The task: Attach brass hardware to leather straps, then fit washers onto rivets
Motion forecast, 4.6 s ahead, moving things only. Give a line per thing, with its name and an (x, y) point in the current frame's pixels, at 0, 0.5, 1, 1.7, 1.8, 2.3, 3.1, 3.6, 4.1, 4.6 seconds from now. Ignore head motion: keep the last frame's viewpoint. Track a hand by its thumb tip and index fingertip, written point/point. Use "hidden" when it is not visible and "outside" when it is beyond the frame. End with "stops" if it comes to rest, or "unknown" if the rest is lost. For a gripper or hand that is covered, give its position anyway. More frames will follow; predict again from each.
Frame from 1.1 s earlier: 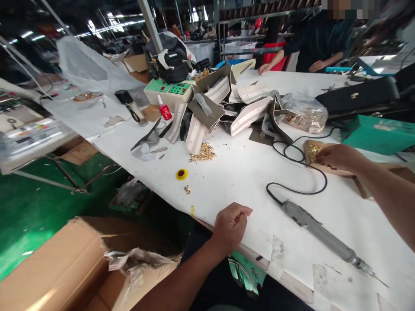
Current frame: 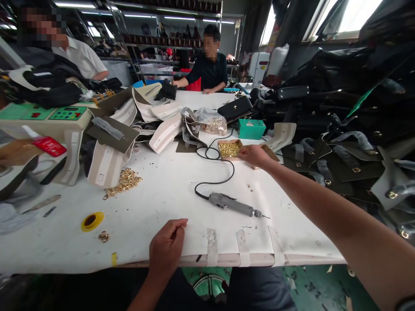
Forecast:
olive leather flap with beige lining and wrapped handle: (110, 141) (110, 141) (110, 141) (110, 141) (110, 141) (110, 141) (110, 141) (108, 146) outside outside
left hand: (181, 227)/(187, 224) (183, 227)/(188, 224) (210, 243)/(221, 234) (252, 280)/(260, 245) (252, 283)/(261, 247) (262, 300)/(260, 261) unknown

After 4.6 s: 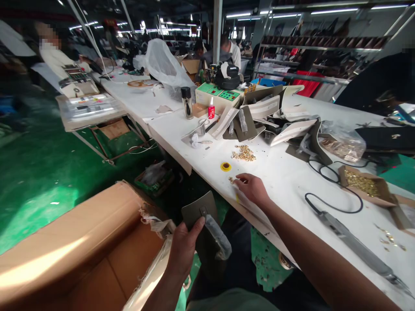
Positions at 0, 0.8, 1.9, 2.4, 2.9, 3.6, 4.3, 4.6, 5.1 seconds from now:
olive leather flap with beige lining and wrapped handle: (207, 232) (229, 221) (289, 235) (293, 241) (281, 229) (291, 256) (316, 284) (322, 291) (322, 292)
brass ring fitting: hidden (240, 217) (326, 246) (331, 248) hidden hidden hidden hidden hidden
left hand: (204, 218)/(204, 214) (237, 225)/(233, 218) (321, 264)/(314, 247) (325, 280)/(314, 236) (309, 279)/(306, 233) (315, 239)/(309, 218) (341, 249)/(329, 237) (339, 249)/(332, 233) (332, 245)/(329, 231)
right hand: (237, 182)/(236, 180) (243, 222)/(241, 218) (333, 253)/(329, 254) (327, 286)/(338, 257) unknown

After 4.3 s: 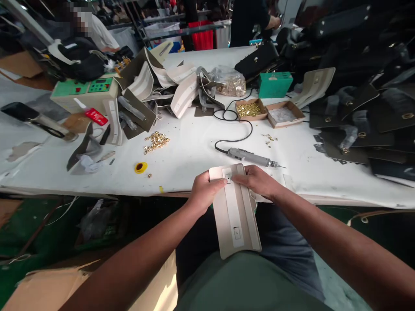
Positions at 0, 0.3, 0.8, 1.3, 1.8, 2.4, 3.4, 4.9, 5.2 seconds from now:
olive leather flap with beige lining and wrapped handle: (235, 212) (242, 209) (243, 208) (243, 209) (239, 210) stops
left hand: (228, 181)/(224, 175) (235, 178)/(231, 169) (233, 178)/(231, 168) (233, 179)/(233, 167) (233, 178)/(235, 173) stops
right hand: (233, 179)/(239, 185) (240, 177)/(245, 181) (238, 176)/(244, 179) (237, 177)/(243, 179) (237, 175)/(239, 177) (282, 139)/(281, 139) (297, 153)/(296, 152) (291, 145)/(291, 145) (298, 160)/(297, 160)

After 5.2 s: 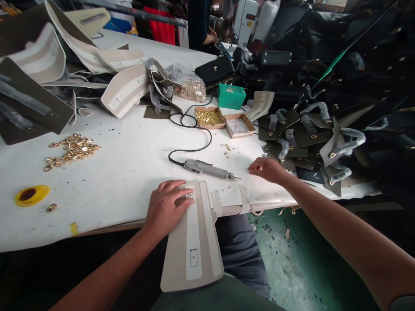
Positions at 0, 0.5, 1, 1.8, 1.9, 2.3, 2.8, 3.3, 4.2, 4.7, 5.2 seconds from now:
right hand: (251, 173)/(250, 172) (251, 173)/(252, 173) (249, 167)/(247, 166) (235, 150)/(235, 151) (234, 150)/(235, 150) (245, 154)/(245, 153) (256, 173)/(255, 173) (257, 173)/(258, 175) (243, 151)/(241, 151) (239, 151)/(238, 153) (239, 152)/(239, 153)

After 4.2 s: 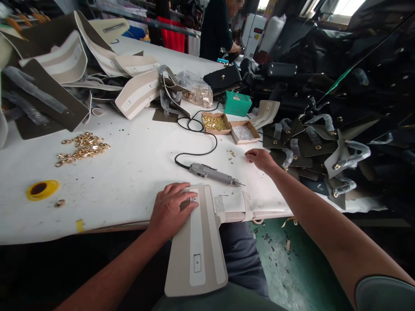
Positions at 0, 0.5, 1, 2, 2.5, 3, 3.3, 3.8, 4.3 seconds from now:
right hand: (248, 157)/(246, 157) (244, 157)/(243, 159) (244, 158)/(244, 159) (245, 158)/(246, 159) (204, 199)/(206, 202) (197, 202)/(197, 204) stops

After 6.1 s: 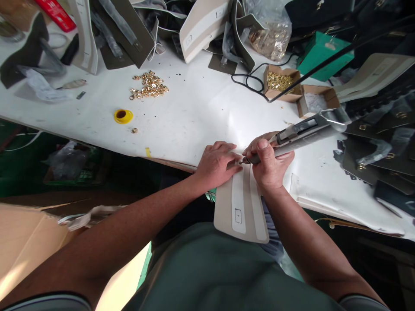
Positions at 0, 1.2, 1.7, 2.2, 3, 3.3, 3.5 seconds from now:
gray corded electric screwdriver: (295, 138) (295, 139) (294, 137) (295, 135) (326, 119) (251, 138) (257, 139)
left hand: (240, 168)/(240, 162) (241, 167)/(244, 160) (241, 167)/(242, 162) (242, 167)/(242, 162) (242, 169)/(244, 162) (239, 171)/(237, 168) (239, 173)/(236, 170)
right hand: (260, 140)/(262, 153) (256, 147)/(256, 158) (254, 145)/(260, 151) (257, 143)/(261, 150) (289, 127)/(272, 140) (258, 142)/(258, 134) (263, 151)/(265, 142)

